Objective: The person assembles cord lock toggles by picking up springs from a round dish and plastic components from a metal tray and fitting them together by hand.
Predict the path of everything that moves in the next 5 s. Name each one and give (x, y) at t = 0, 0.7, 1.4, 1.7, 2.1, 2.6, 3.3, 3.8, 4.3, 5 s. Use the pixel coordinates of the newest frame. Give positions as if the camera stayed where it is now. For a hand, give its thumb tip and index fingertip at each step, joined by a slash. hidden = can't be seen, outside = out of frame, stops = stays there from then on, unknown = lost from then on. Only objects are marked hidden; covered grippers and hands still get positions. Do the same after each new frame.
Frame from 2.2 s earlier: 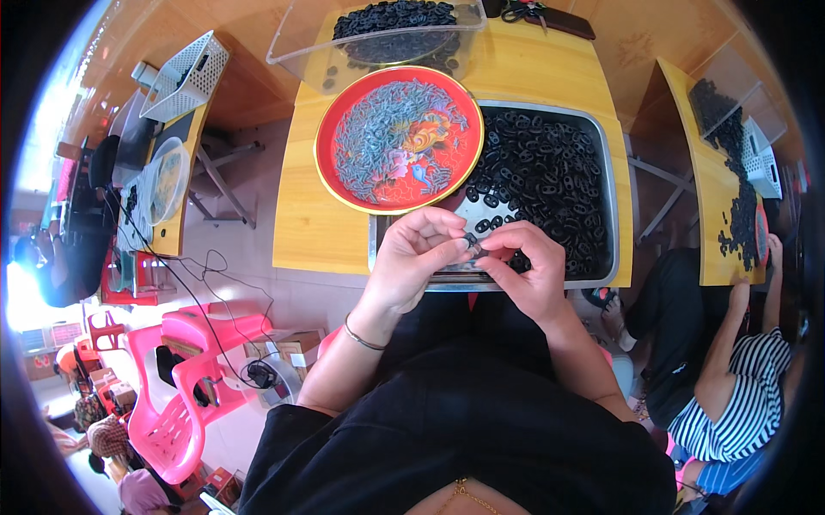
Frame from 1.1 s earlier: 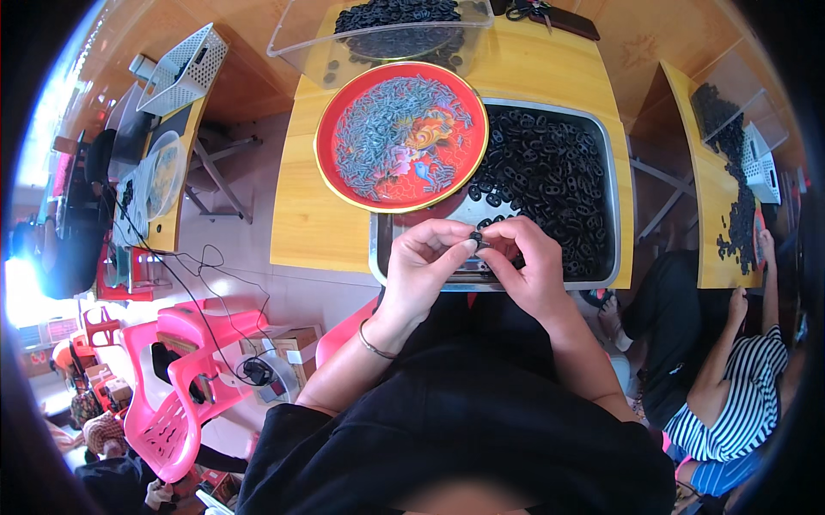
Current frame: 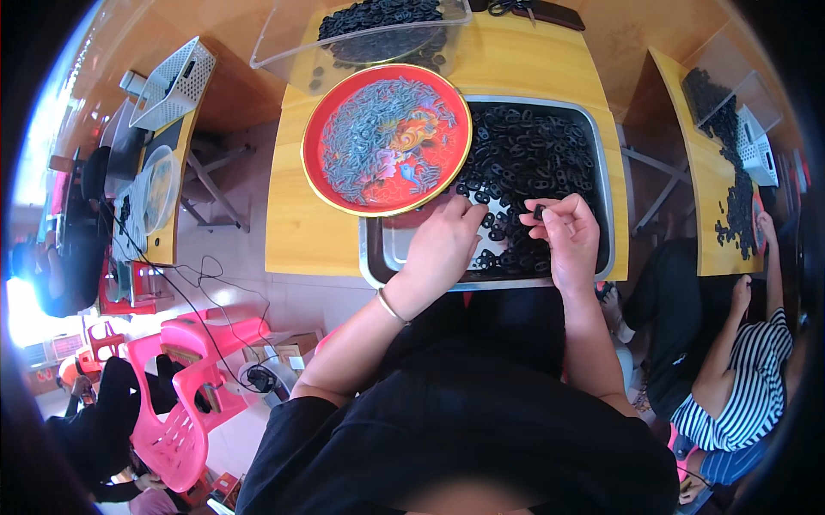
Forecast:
black plastic toggle insert: (539, 212) (505, 226) (487, 229) (486, 228) (484, 231) (476, 232) (477, 229) (476, 231) (476, 231) (472, 241)
small metal spring: hidden (511, 218) (479, 225) hidden hidden hidden hidden hidden hidden hidden
left hand: (479, 231)/(491, 209) (477, 243)/(475, 233) (465, 230)/(470, 212) (464, 233)/(466, 213) (464, 233)/(466, 216) (459, 228)/(465, 211) (462, 230)/(465, 214) (463, 232)/(466, 218) (462, 233)/(469, 219) (464, 232)/(461, 232)
right hand: (550, 206)/(550, 206) (516, 218)/(516, 215) (493, 226)/(494, 218) (491, 228)/(492, 218) (489, 232)/(493, 222) (482, 233)/(482, 222) (483, 235)/(485, 221) (484, 236)/(489, 225) (481, 234)/(485, 224) (471, 253)/(472, 226)

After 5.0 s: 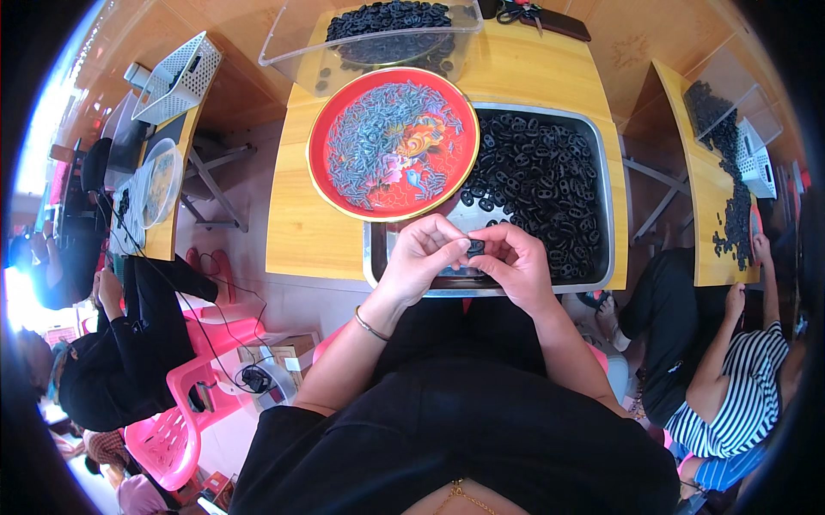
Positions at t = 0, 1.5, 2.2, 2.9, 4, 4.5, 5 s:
right hand: (474, 259)/(476, 232) (480, 249)/(472, 219) (483, 243)/(483, 230) (484, 242)/(486, 232) (485, 241)/(489, 234) (479, 242)/(490, 235) (482, 240)/(494, 239)

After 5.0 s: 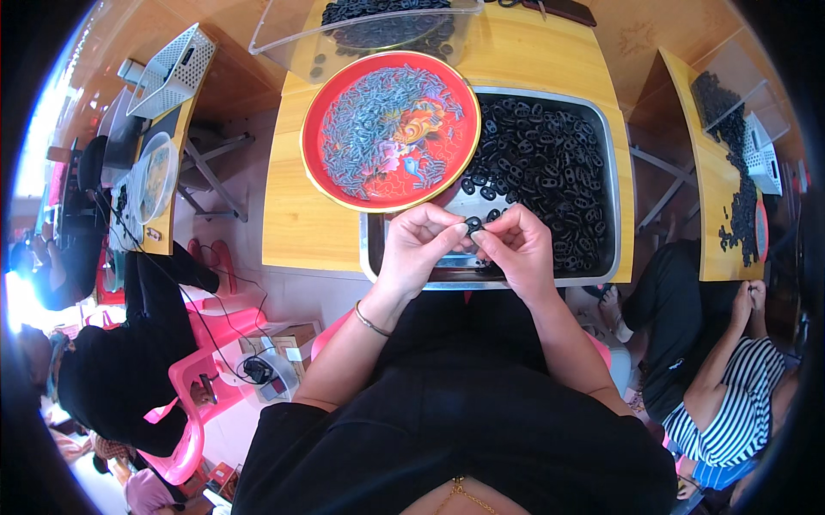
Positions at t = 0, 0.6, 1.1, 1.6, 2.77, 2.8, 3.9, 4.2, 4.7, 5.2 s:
right hand: (483, 232)/(496, 230) (481, 234)/(495, 232) (474, 248)/(474, 219) unknown

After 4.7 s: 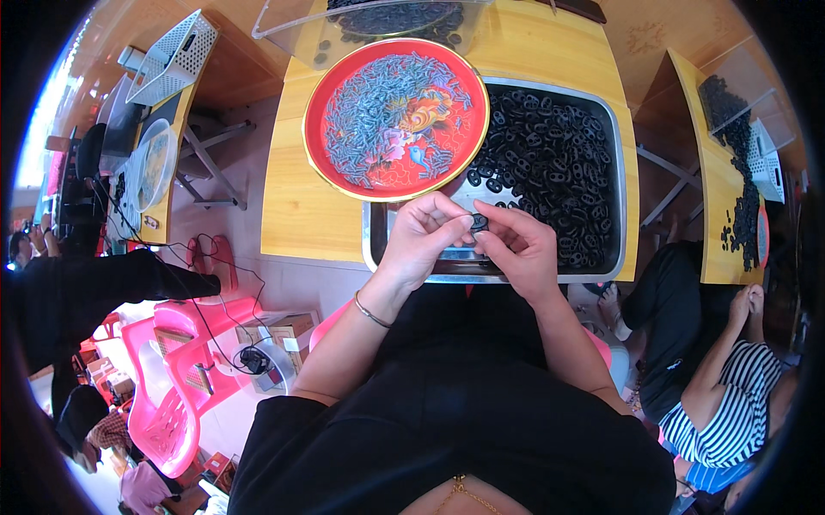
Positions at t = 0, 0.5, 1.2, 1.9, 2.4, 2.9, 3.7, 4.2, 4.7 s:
black plastic toggle insert: (478, 224) (480, 223) (481, 229) (480, 232) (483, 234) (482, 225) (482, 240) (473, 249) (475, 249)
black plastic toggle shell: (478, 223) (480, 223) (481, 229) (478, 232) (483, 234) (480, 225) (479, 240) (470, 249) (472, 249)
right hand: (485, 234)/(480, 201) (485, 236)/(479, 201) (475, 240)/(478, 211) (473, 245)/(477, 212) (474, 246)/(482, 217) (475, 240)/(478, 201) (491, 250)/(493, 222) (487, 253)/(479, 231) (484, 252)/(482, 234)

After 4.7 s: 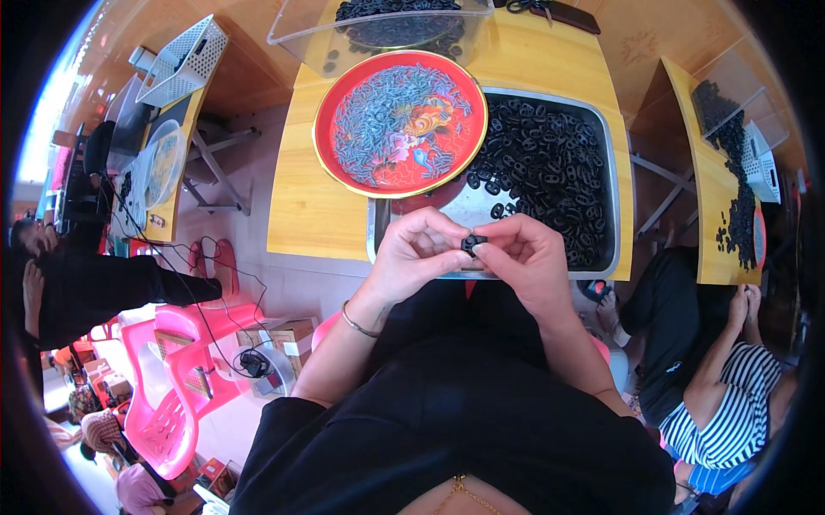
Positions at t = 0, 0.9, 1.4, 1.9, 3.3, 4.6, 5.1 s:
left hand: (465, 252)/(464, 232) (458, 258)/(456, 236) (458, 258)/(457, 237) (455, 262)/(458, 244) (471, 249)/(456, 224) (422, 136)/(430, 129) (404, 134)/(410, 128)
right hand: (483, 246)/(481, 229) (476, 259)/(484, 244) (479, 256)/(485, 242) (478, 257)/(484, 244) (475, 262)/(474, 234) (510, 220)/(507, 207) (518, 218)/(513, 206)

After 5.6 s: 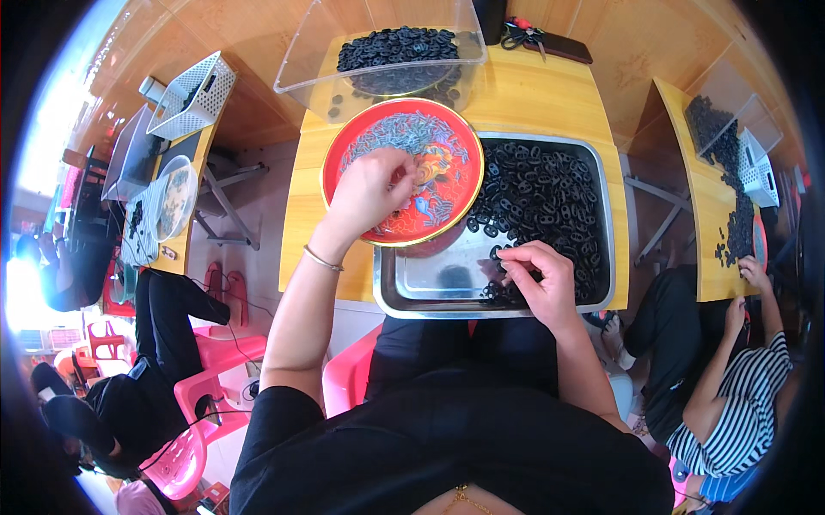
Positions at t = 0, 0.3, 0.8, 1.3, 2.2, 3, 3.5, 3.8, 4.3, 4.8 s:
black plastic toggle insert: hidden hidden hidden (490, 287) (486, 270) (484, 267) (486, 269) (525, 247) (536, 254) (496, 273)
small metal spring: hidden hidden hidden hidden (478, 268) (477, 266) (481, 267) (505, 260) (542, 247) (504, 257)
left hand: (413, 179)/(415, 172) (394, 199)/(395, 191) (397, 205)/(394, 199) (468, 274)/(466, 266) (475, 272)/(471, 253) (473, 273)/(476, 265) (478, 273)/(478, 267) (490, 271)/(491, 249) (504, 274)/(505, 261) (486, 281)/(476, 271)
right hand: (513, 261)/(508, 250) (511, 262)/(506, 251) (514, 261)/(509, 250) (500, 290)/(498, 276) (496, 271)/(493, 258) (494, 269)/(490, 255) (495, 270)/(491, 260) (532, 249)/(528, 236) (541, 249)/(541, 239) (506, 265)/(503, 251)

